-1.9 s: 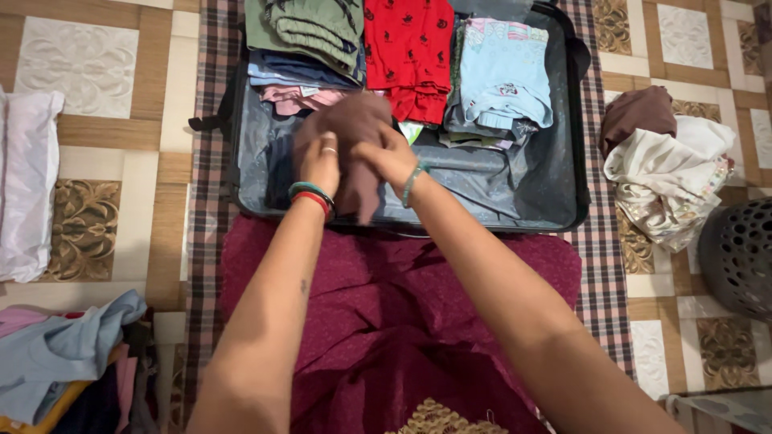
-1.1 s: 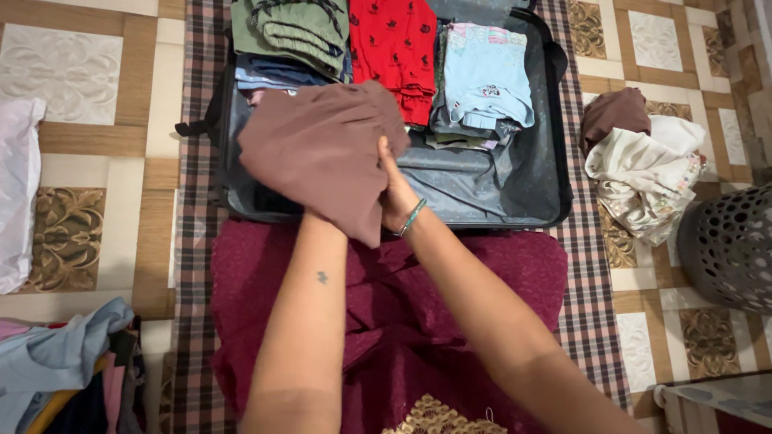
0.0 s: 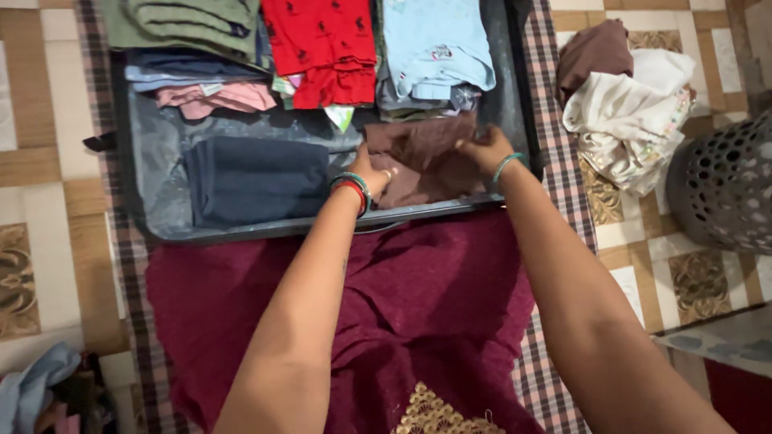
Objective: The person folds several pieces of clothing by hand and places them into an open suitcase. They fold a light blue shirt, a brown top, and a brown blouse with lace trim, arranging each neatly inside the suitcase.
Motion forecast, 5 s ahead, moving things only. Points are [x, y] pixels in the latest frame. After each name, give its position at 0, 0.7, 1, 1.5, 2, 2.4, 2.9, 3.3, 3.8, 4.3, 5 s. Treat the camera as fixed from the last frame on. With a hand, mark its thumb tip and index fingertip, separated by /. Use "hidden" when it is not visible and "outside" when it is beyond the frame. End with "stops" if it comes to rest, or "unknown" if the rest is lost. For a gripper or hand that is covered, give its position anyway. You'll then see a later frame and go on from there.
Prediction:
brown elastic-waist pants: [422, 159] [415, 152] [418, 151] [422, 148] [424, 143] [423, 148] [414, 152] [417, 154] [439, 150] [438, 123] [438, 123]
left hand: [396, 170]/[359, 138] [383, 197]/[358, 161] [391, 174]/[377, 152] [400, 157]/[395, 158] [411, 168]/[422, 145] [403, 123]/[394, 111] [405, 172]/[415, 115] [412, 177]/[416, 118] [438, 128]/[446, 97] [528, 90]/[544, 59] [520, 101]/[527, 85]
right hand: [459, 145]/[489, 126] [456, 169]/[468, 153] [454, 149]/[470, 151] [474, 113]/[478, 110] [444, 121]/[443, 136] [439, 120]/[439, 136] [427, 145]/[429, 107] [431, 141]/[435, 108] [454, 113]/[454, 98] [547, 79]/[552, 58] [512, 106]/[519, 88]

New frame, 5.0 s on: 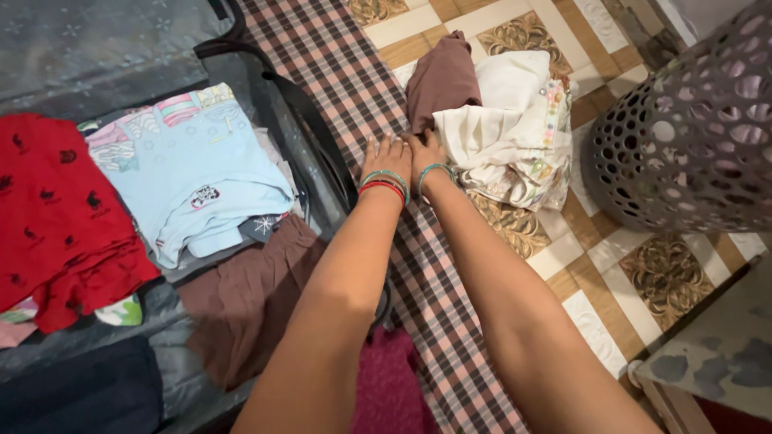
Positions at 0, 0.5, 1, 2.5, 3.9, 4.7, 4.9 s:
brown blouse with lace trim: [442, 82] [433, 94] [382, 161] [104, 386] [64, 410] [97, 385] [82, 388]
left hand: [403, 165]/[406, 141] [399, 187]/[387, 133] [364, 154]/[381, 145] outside outside outside outside
right hand: [405, 162]/[406, 137] [411, 144]/[413, 135] [345, 205]/[346, 188] [185, 327]/[198, 274] [225, 369]/[229, 359] [212, 288]/[242, 258] [222, 298]/[239, 283]

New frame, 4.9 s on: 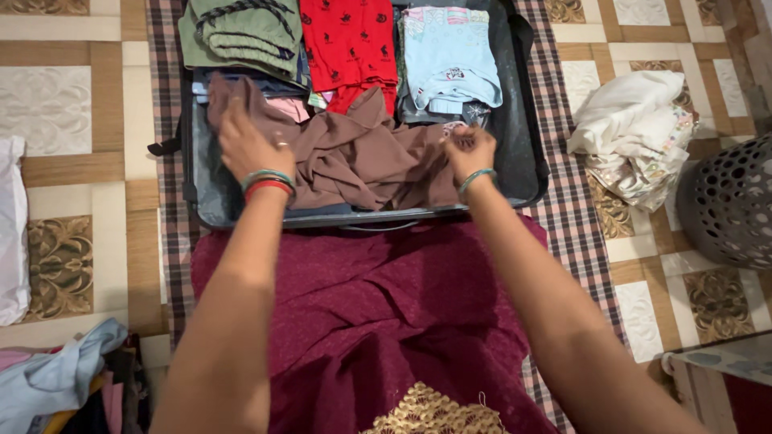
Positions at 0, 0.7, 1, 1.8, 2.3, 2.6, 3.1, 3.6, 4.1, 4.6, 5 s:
brown blouse with lace trim: [350, 154] [325, 150] [318, 147] [327, 153] [349, 154] [355, 151] [375, 150] [388, 143] [382, 140] [398, 123] [383, 150]
left hand: [277, 137]/[238, 105] [369, 184]/[367, 174] [366, 179]/[353, 154] [346, 169]/[335, 163] [322, 162]/[308, 123] [359, 167]/[353, 139] [398, 157]/[391, 148] [388, 162]/[375, 143] [391, 104]/[398, 101] [390, 89]/[394, 96] [348, 137]/[352, 123]
right hand: [443, 139]/[454, 135] [384, 187]/[391, 178] [382, 186]/[394, 201] [424, 170]/[419, 158] [466, 126]/[460, 118] [450, 118]/[435, 107] [485, 79]/[469, 73] [447, 89]/[446, 84] [419, 131]/[410, 135] [418, 92]/[427, 99] [425, 133]/[424, 122]

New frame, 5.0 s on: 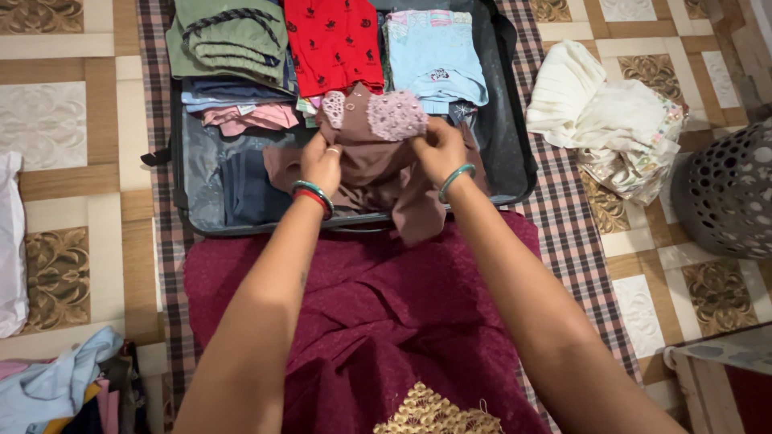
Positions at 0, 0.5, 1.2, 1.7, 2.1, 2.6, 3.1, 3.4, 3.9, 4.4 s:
brown blouse with lace trim: [374, 157] [374, 153] [365, 120] [359, 124] [359, 130] [354, 131] [356, 134] [362, 143] stops
left hand: [339, 145]/[343, 131] [316, 110]/[321, 99] [310, 137]/[275, 128] [336, 165]/[318, 150] [308, 140]/[274, 126] [326, 172]/[326, 166] [298, 147]/[289, 140] [295, 122]/[297, 109] [336, 105]/[323, 82] [297, 64]/[276, 36]
right hand: [414, 138]/[413, 127] [433, 124]/[425, 119] [372, 177]/[369, 173] [357, 189]/[371, 196] [390, 193]/[398, 190] [356, 211]/[354, 201] [363, 207]/[361, 201] [362, 236]/[365, 238] [342, 180]/[353, 153] [321, 199]/[339, 212]

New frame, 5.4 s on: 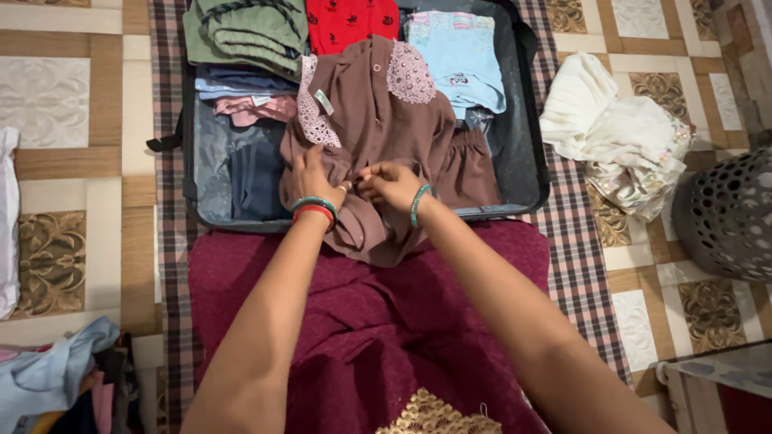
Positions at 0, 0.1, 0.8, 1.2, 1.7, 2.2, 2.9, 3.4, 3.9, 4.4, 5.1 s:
brown blouse with lace trim: [365, 142] [367, 144] [367, 147] [369, 143] [369, 141] [368, 153] [370, 176] [365, 192] [379, 193] [373, 169] [378, 138]
left hand: [349, 184]/[321, 145] [348, 192]/[316, 156] [320, 165]/[319, 157] [312, 100]/[300, 94] [357, 170]/[355, 154] [336, 159]/[340, 152] [318, 132]/[295, 107] [325, 133]/[322, 116] [359, 132]/[358, 111] [305, 93]/[304, 86] [311, 8]/outside
right hand: [367, 177]/[363, 175] [364, 182]/[359, 178] [364, 187]/[357, 184] [364, 192]/[361, 188] [371, 180]/[373, 174] [399, 196]/[399, 201] [384, 135]/[393, 120] [369, 147]/[362, 136] [374, 144]/[377, 125] [434, 80]/[429, 65] [452, 36]/[440, 32]

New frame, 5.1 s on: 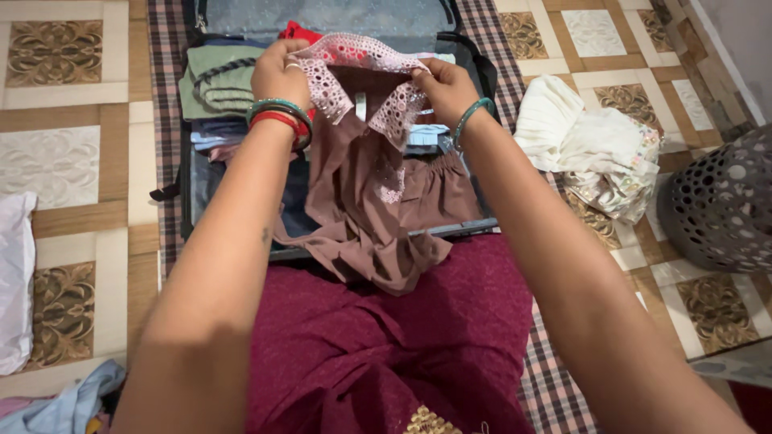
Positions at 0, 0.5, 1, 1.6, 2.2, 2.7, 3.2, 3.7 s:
brown blouse with lace trim: [359, 169] [364, 147] [361, 169] [364, 160] [371, 166] [371, 168] [369, 175] [367, 190]
left hand: [288, 62]/[302, 46] [303, 13]/outside [344, 38]/outside [328, 98]/[325, 89] [359, 98]/[361, 96] [359, 112]/[352, 110] [361, 135]/[357, 130] [362, 160]/[360, 155]
right hand: [415, 72]/[405, 70] [404, 17]/[397, 16] [376, 44]/[390, 3] [388, 108]/[391, 98] [371, 103]/[376, 95] [375, 118]/[378, 110] [375, 130]/[374, 125] [373, 157]/[373, 150]

